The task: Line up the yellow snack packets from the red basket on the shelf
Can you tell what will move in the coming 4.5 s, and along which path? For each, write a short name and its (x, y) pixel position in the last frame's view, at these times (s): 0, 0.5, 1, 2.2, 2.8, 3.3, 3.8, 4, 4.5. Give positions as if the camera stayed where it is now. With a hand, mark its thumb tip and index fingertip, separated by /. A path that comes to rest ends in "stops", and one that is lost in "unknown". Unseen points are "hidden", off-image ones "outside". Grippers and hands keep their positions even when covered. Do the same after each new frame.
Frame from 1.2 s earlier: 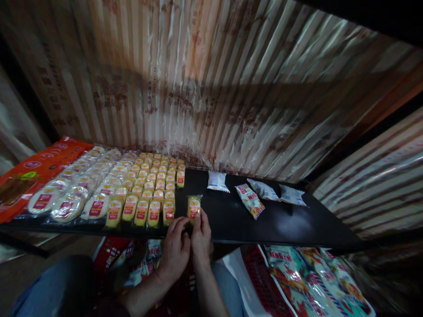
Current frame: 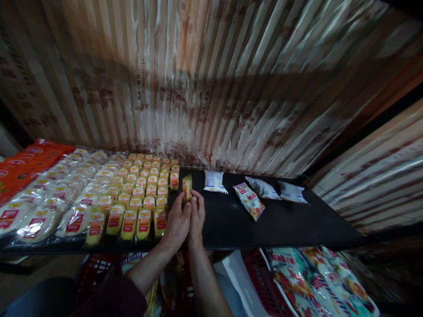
yellow snack packet with red label: (187, 189) (185, 185) (180, 184) (175, 185) (175, 185) (175, 185) (175, 185) (175, 185) (173, 192)
left hand: (187, 202)/(185, 193) (184, 198)/(185, 188) (183, 195)/(183, 189) (184, 204)/(186, 186) (184, 203)/(189, 187) (182, 204)/(187, 189) (186, 203)/(188, 189) (189, 203)/(191, 187) (183, 239)/(186, 220)
right hand: (195, 198)/(191, 193) (189, 195)/(189, 190) (183, 195)/(183, 190) (179, 198)/(178, 191) (181, 199)/(179, 190) (179, 200)/(178, 191) (180, 199)/(179, 190) (181, 199)/(181, 190) (184, 215)/(183, 203)

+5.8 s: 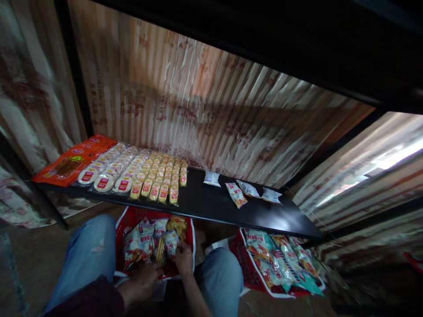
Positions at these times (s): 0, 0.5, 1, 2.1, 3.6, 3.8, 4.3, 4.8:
small white and green snack bag: (172, 243) (175, 246) (178, 244) (172, 232) (174, 238) (174, 238) hidden hidden
left hand: (156, 282)/(163, 280) (162, 281)/(168, 280) (168, 279)/(173, 279) unknown
right hand: (181, 250)/(176, 245) (186, 252)/(180, 248) (189, 249)/(183, 248) (178, 240)/(173, 236) (171, 252)/(167, 252) (172, 250)/(168, 248) (175, 240)/(174, 234) (184, 236)/(186, 233)

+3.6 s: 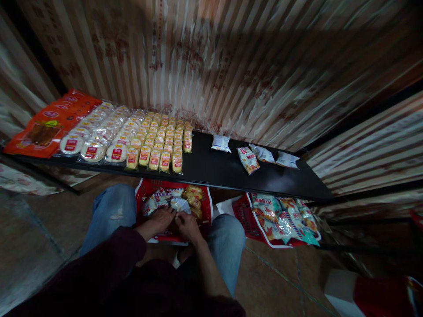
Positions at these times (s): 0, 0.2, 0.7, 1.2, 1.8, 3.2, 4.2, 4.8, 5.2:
left hand: (170, 219)/(175, 217) (170, 218)/(175, 216) (177, 200)/(176, 199) (176, 205)/(177, 199) (183, 210)/(176, 207) (179, 204)/(176, 205) (178, 207)/(178, 203) (173, 204)/(175, 200) (173, 204)/(176, 200)
right hand: (179, 217)/(174, 216) (179, 215)/(175, 214) (181, 208)/(181, 202) (191, 205)/(193, 200) (187, 205)/(187, 202) stops

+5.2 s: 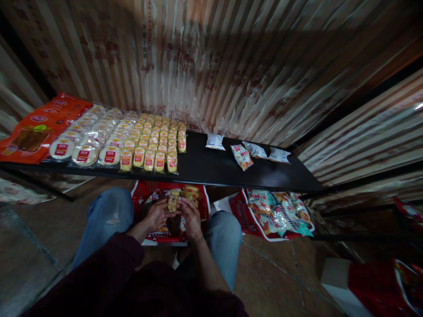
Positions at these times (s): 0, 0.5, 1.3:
yellow snack packet with red label: (173, 202) (176, 201) (186, 199)
left hand: (170, 204)/(172, 200) (177, 205)/(173, 205) (180, 207)/(184, 200)
right hand: (184, 204)/(182, 199) (180, 205)/(178, 199) (189, 202)/(191, 195)

